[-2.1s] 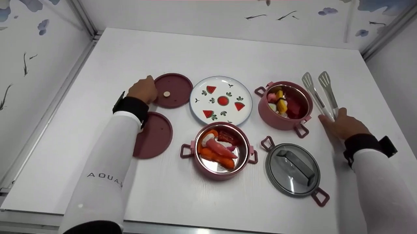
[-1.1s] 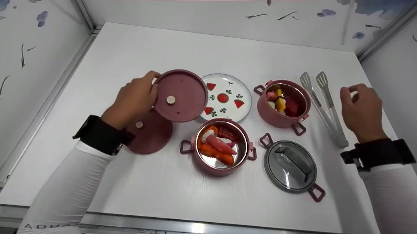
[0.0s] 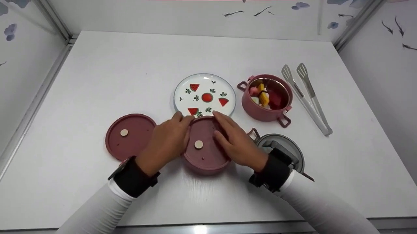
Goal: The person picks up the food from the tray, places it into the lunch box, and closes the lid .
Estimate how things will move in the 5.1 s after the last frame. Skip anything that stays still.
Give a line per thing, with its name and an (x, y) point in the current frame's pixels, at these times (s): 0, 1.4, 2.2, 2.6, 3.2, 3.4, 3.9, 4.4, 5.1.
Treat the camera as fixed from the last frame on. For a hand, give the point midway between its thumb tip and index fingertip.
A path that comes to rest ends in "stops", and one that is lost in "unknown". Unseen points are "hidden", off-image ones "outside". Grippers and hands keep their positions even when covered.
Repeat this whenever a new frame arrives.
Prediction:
maroon lid with cream knob: (131, 136) (131, 136) (132, 134) (157, 106) (235, 86) (254, 83) (273, 87) stops

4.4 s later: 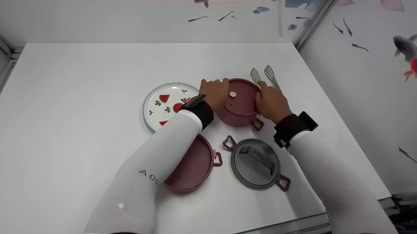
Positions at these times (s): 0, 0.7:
left hand: (229, 88) (240, 94)
right hand: (259, 88) (248, 85)

